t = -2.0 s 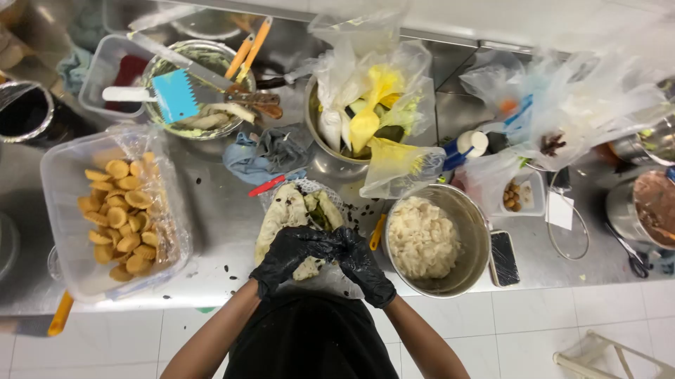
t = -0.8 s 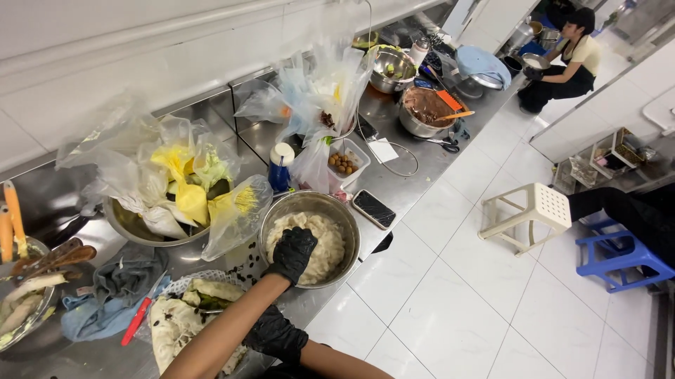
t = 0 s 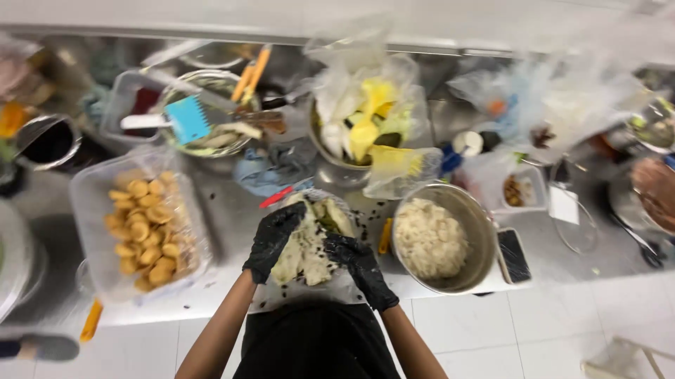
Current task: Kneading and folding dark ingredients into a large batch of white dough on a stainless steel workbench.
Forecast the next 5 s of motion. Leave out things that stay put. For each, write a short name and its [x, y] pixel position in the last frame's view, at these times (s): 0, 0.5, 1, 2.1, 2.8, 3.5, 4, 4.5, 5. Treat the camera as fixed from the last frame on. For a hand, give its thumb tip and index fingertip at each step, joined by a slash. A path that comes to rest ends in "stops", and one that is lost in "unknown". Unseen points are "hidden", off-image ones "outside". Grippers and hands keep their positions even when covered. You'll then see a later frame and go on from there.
white dough-like mass with black seeds: [311, 242] [317, 238] [310, 237] [308, 237] [306, 235] [306, 229] stops
small knife with wooden handle: hidden [353, 260] [353, 260] [332, 247] [347, 252] stops
left hand: [297, 220]/[303, 208] [284, 252]/[282, 246] [278, 251]/[279, 247] [278, 247]/[279, 248] [275, 248]/[279, 248] [317, 258]/[320, 236] [325, 250]/[326, 240] [326, 252]/[327, 250] [321, 236]/[322, 236]
right hand: [339, 251]/[331, 238] [285, 255]/[279, 240] [289, 250]/[287, 240] [334, 251]/[329, 241] [293, 259]/[288, 251] [341, 257]/[332, 244] [336, 255]/[331, 246] [337, 257]/[333, 251] [363, 250]/[355, 239]

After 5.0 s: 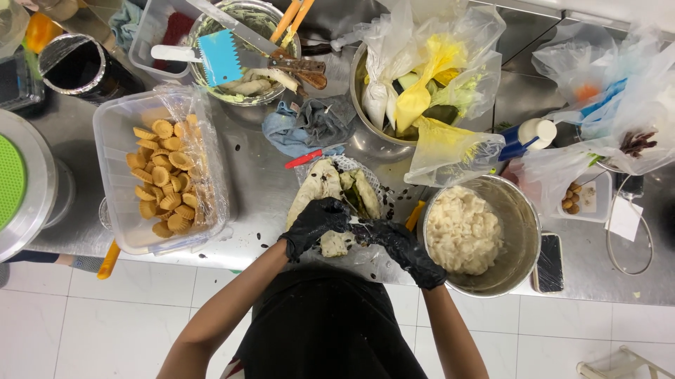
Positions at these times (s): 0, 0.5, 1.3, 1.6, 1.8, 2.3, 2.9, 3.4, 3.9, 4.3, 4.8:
white dough-like mass with black seeds: [330, 200] [330, 200] [330, 200] [324, 209] [329, 206] [323, 211] stops
left hand: [344, 218]/[346, 217] [454, 236]/[479, 235] [353, 206]/[370, 199] [291, 223]/[288, 212] [289, 218]/[293, 213] [293, 217]/[290, 219] [294, 211]/[297, 205] [293, 210]/[295, 206] [299, 210]/[296, 208] stops
right hand: [386, 240]/[380, 226] [377, 256]/[381, 241] [363, 241]/[364, 232] [319, 225]/[315, 219] [296, 220]/[291, 207] [297, 207]/[294, 199] [295, 216]/[290, 191] [300, 206]/[293, 195] [294, 210]/[294, 191] [297, 208]/[294, 199] [315, 191]/[315, 182]

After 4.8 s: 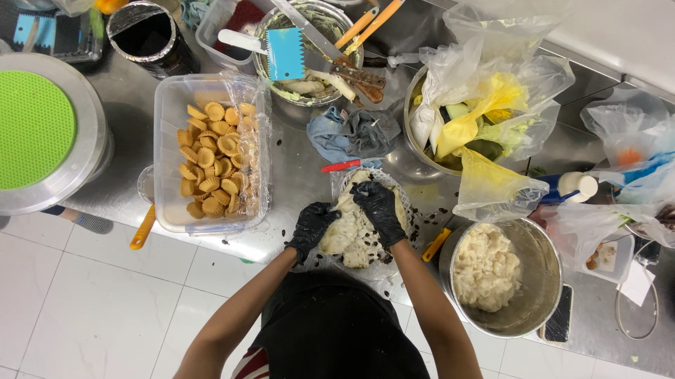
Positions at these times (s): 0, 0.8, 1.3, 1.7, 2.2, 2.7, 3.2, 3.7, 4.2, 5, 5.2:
white dough-like mass with black seeds: [358, 221] [359, 221] [358, 220] [359, 220] [362, 220] [364, 220] [361, 221] [362, 221] [361, 221] [370, 220] [373, 219]
left hand: [338, 215]/[332, 210] [335, 208]/[335, 207] [335, 206]/[336, 201] [340, 199]/[342, 202] [337, 198]/[337, 201] [340, 202]/[338, 202] [340, 200]/[339, 198] [340, 198]/[343, 198] [336, 201]/[338, 199] [326, 225]/[327, 215] [331, 224]/[331, 217]
right hand: [355, 198]/[355, 189] [339, 199]/[336, 192] [355, 190]/[352, 181] [346, 199]/[340, 187] [340, 197]/[338, 190] [344, 197]/[341, 193] [374, 181]/[367, 174] [349, 194]/[349, 186] [395, 204]/[390, 190] [509, 277]/[513, 262] [493, 273]/[489, 264]

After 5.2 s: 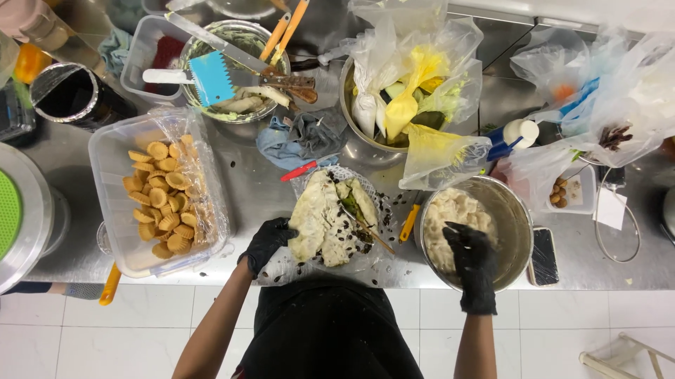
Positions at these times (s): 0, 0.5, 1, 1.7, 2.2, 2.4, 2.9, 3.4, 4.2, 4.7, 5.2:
white dough-like mass with black seeds: [330, 218] [330, 215] [330, 215] [330, 212] [325, 211] [327, 208] [326, 208] [329, 207] stops
small knife with wooden handle: [372, 234] [372, 234] [372, 234] [359, 227] [355, 217] [335, 230] hidden hidden [356, 221] [351, 227] [350, 217]
left hand: [298, 233]/[298, 226] [357, 258]/[358, 236] [346, 274]/[352, 266] [304, 242]/[300, 222] [302, 225]/[300, 213] [310, 220]/[308, 213] [309, 219]/[309, 220] [335, 209]/[337, 196] [337, 212]/[342, 213] [328, 219]/[331, 214] [328, 220]/[332, 213]
right hand: [460, 241]/[456, 233] [499, 244]/[458, 214] [386, 194]/[349, 159] [361, 233]/[364, 220] [364, 234]/[362, 219] [343, 238]/[343, 229] [350, 231]/[350, 225] [358, 235]/[359, 224] [362, 235]/[364, 220] [363, 239]/[362, 224] [358, 234]/[358, 216]

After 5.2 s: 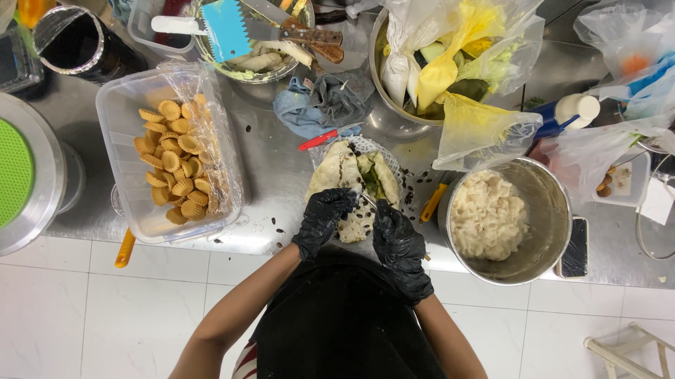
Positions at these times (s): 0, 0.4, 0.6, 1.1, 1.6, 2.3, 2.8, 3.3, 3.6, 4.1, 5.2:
small knife with wooden handle: [371, 202] [404, 194] [377, 202] [373, 213] [369, 224] [355, 219] [359, 218] [358, 218] [348, 218] [366, 229] [370, 226]
left hand: [347, 204]/[352, 196] [340, 200]/[343, 192] [341, 200]/[346, 192] [445, 239]/[454, 227] [398, 190]/[405, 183] [322, 205]/[323, 189] [312, 197]/[316, 192] [302, 202]/[306, 194] [314, 203]/[322, 188] [340, 220]/[350, 207] [351, 226]/[364, 213]
right hand: [379, 222]/[381, 203] [403, 212]/[406, 201] [386, 220]/[387, 207] [391, 232]/[393, 217] [379, 243]/[376, 231] [363, 229]/[361, 218] [368, 231]/[369, 220] [369, 234]/[368, 220] [362, 236]/[357, 221] [385, 252]/[378, 232] [386, 254]/[382, 232]

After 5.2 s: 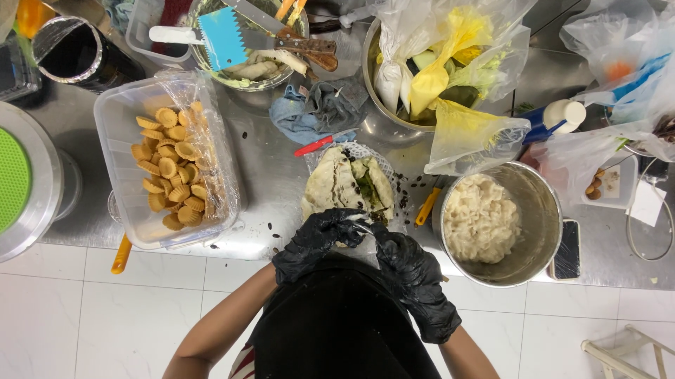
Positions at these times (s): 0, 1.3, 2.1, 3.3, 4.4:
small knife with wooden handle: [367, 227] [372, 225] [370, 238] [383, 222] [376, 240]
left hand: [348, 227]/[361, 214] [354, 233]/[360, 232] [346, 231]/[354, 235] [345, 230]/[352, 220] [440, 212]/[425, 215]
right hand: [382, 255]/[379, 233] [384, 250]/[388, 233] [385, 261]/[384, 240] [393, 242]/[393, 224] [385, 260]/[382, 248]

